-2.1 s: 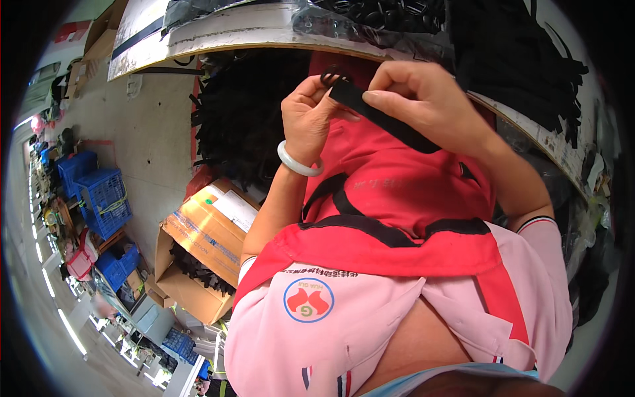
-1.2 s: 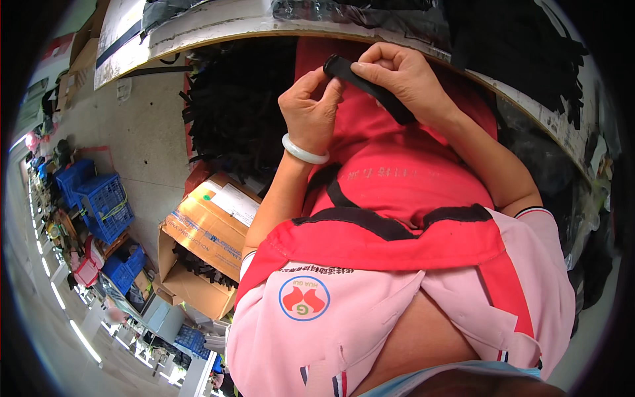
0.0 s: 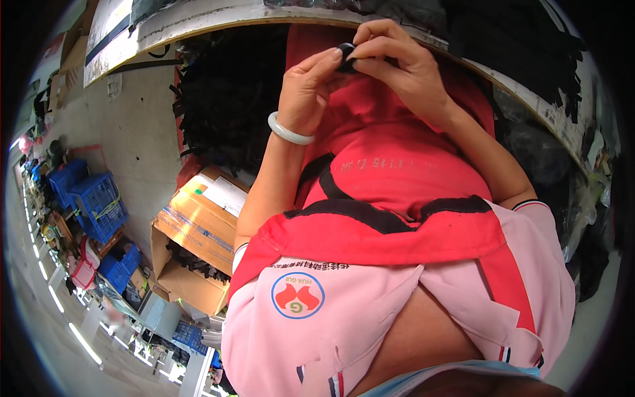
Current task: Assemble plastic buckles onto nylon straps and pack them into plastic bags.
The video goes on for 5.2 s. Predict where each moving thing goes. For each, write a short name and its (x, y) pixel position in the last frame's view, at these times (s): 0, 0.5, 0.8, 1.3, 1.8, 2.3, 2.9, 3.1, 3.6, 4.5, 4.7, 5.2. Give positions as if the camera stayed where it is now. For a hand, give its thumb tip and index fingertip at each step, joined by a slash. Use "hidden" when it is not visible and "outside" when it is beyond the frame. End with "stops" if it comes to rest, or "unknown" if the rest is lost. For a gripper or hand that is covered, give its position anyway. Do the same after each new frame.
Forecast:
black nylon strap: (347, 60) (363, 85) (364, 79) (174, 116) hidden hidden hidden hidden hidden hidden hidden hidden
black plastic buckle: (344, 54) (355, 59) (358, 59) hidden hidden hidden hidden hidden hidden hidden hidden hidden
black nylon strap: hidden hidden hidden hidden (438, 106) (471, 92) (440, 82) (440, 77) (435, 64) (411, 52) (417, 73) (411, 91)
handful of black plastic buckles: hidden hidden hidden hidden hidden hidden outside outside outside (355, 85) (366, 102) (363, 90)
left hand: (330, 57)/(343, 49) (349, 65)/(348, 53) (350, 65)/(352, 55) (182, 134)/(171, 120) (434, 79)/(440, 78) (381, 30)/(369, 10) outside outside outside (373, 51)/(388, 53) (385, 71)/(400, 87) (378, 54)/(380, 53)
right hand: (359, 64)/(355, 56) (363, 75)/(376, 86) (371, 55)/(371, 68) (473, 97)/(475, 89) (449, 128)/(452, 123) (489, 103)/(492, 98) (461, 112)/(460, 108) (459, 101)/(458, 97) (453, 72)/(448, 68) (423, 57)/(421, 60) (416, 84)/(410, 68) (411, 65)/(403, 73)

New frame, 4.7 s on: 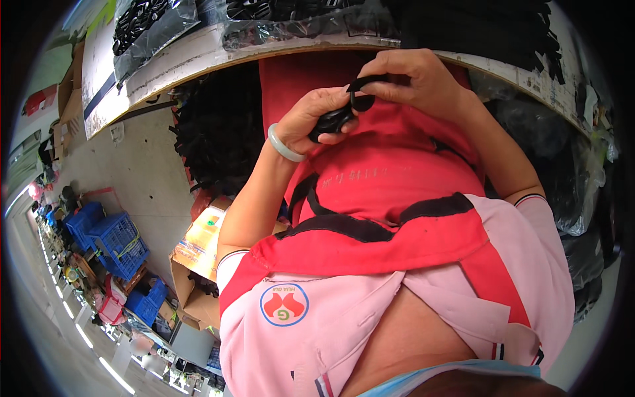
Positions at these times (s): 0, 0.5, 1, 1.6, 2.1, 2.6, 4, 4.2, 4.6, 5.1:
black nylon strap: (372, 81) (370, 100) (368, 95) (360, 100) (350, 77) (354, 87) hidden hidden hidden hidden
handful of black plastic buckles: (331, 121) (330, 109) (336, 103) (325, 93) (330, 107) (333, 108) (328, 125) (317, 120) (325, 104) (335, 107)
black plastic buckle: hidden hidden hidden hidden hidden hidden (338, 88) (330, 91) (345, 89) (344, 71)
black nylon strap: hidden hidden hidden hidden hidden hidden (410, 35) (410, 35) (405, 40) (397, 99)
left hand: (341, 87)/(361, 99) (334, 72)/(338, 69) (345, 81)/(343, 71) (348, 81)/(343, 69) (335, 75)/(343, 75) (337, 78)/(339, 70) (335, 92)/(342, 88) (327, 90)/(333, 92) (342, 93)/(341, 90) (347, 85)/(346, 79)
right hand: (373, 92)/(364, 78) (364, 75)/(360, 84) (363, 74)/(365, 87) (367, 62)/(361, 75) (355, 75)/(354, 66) (356, 68)/(364, 84) (356, 93)/(357, 92) (419, 48)/(415, 35) (416, 58)/(408, 35) (376, 71)/(373, 76)

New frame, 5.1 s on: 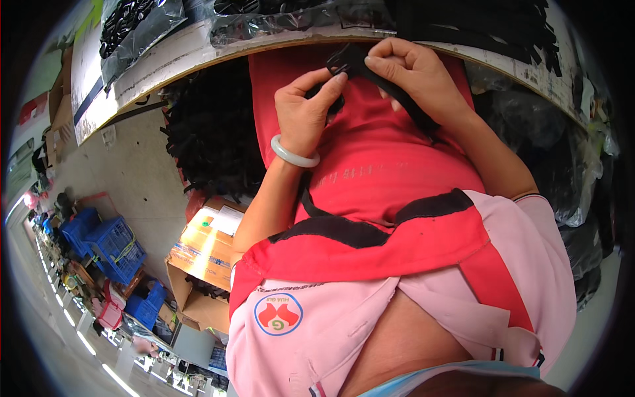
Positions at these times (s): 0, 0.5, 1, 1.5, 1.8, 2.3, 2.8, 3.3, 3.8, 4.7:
handful of black plastic buckles: (329, 101) (327, 89) (321, 100) (332, 95) (327, 97) (178, 185) (305, 106) (323, 100) (325, 117) (316, 118)
black plastic buckle: (338, 64) (345, 59) (338, 59) (339, 60) (340, 67) (189, 154) hidden hidden hidden hidden
black nylon strap: (395, 92) (389, 92) (345, 67) (357, 81) (349, 83) (245, 124) hidden hidden hidden hidden
black nylon strap: hidden hidden hidden hidden hidden hidden hidden (418, 55) (367, 73) (434, 95)
black nylon strap: hidden hidden hidden hidden hidden hidden hidden (438, 64) (382, 79) (368, 75)
left hand: (341, 78)/(341, 73) (343, 79)/(341, 65) (319, 61)/(336, 66) (334, 67)/(333, 61) (331, 77)/(333, 67) (156, 171)/(163, 159) (304, 82)/(308, 76) (323, 71)/(328, 59) (325, 83)/(340, 81) (321, 86)/(334, 83)
right hand: (372, 63)/(369, 69) (363, 57)/(357, 67) (360, 71)/(355, 63) (363, 75)/(365, 66) (353, 64)/(353, 74) (424, 13)/outside outside (408, 73)/(404, 43) (354, 82)/(344, 69) (353, 85)/(347, 74)

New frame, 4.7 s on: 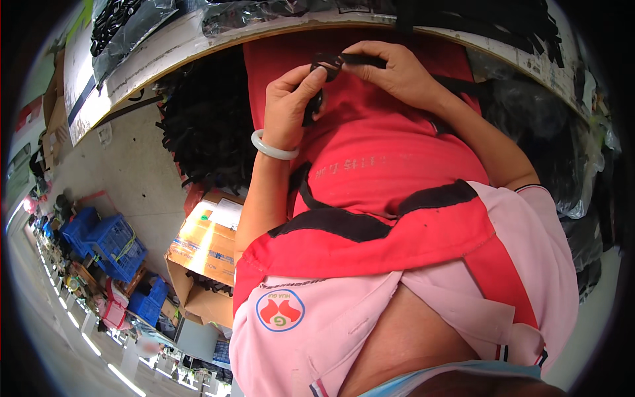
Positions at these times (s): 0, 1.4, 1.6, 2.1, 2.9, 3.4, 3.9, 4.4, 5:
handful of black plastic buckles: (314, 105) (311, 101) (323, 103) (322, 99) (309, 80) (311, 90) (309, 91) (192, 191) (284, 113)
black nylon strap: (437, 81) (349, 62) (347, 68) (363, 74) (363, 76) (351, 70) (339, 68) hidden hidden
black plastic buckle: (326, 66) (317, 59) (327, 61) (318, 47) (322, 44) (320, 44) (318, 53) hidden hidden
black nylon strap: (367, 61) (367, 45) (369, 58) (370, 45) (356, 34) (357, 34) (359, 34) (344, 66) (340, 53)
left hand: (319, 72)/(332, 69) (311, 61)/(327, 69) (319, 69)/(332, 73) (323, 65)/(329, 52) (321, 65)/(317, 54) (313, 50)/(318, 46) (316, 64)/(312, 53) (174, 177)/(171, 167) (277, 87)/(283, 71)
right hand: (351, 71)/(345, 60) (355, 60)/(355, 44) (353, 76)/(356, 74) (347, 62)/(348, 73) (335, 39)/(327, 49) (340, 58)/(343, 53) (332, 43)/(348, 58) (325, 72)/(322, 75) (317, 75)/(327, 77)

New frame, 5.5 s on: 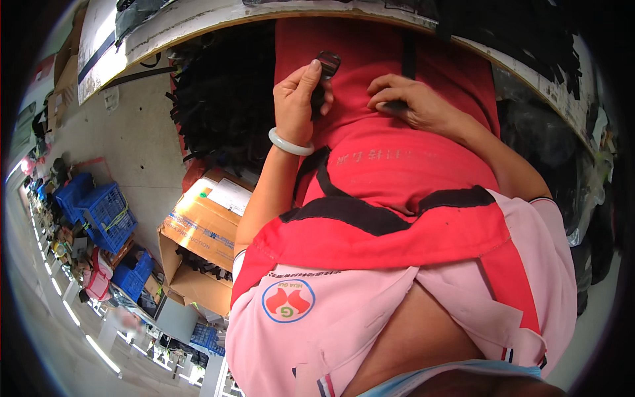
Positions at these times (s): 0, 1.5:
handful of black plastic buckles: (317, 99) (339, 90)
black nylon strap: (397, 106) (367, 62)
black plastic buckle: (327, 65) (357, 53)
left hand: (318, 67)/(329, 74) (347, 55)/(356, 55)
right hand: (378, 108)/(373, 104) (373, 57)/(366, 43)

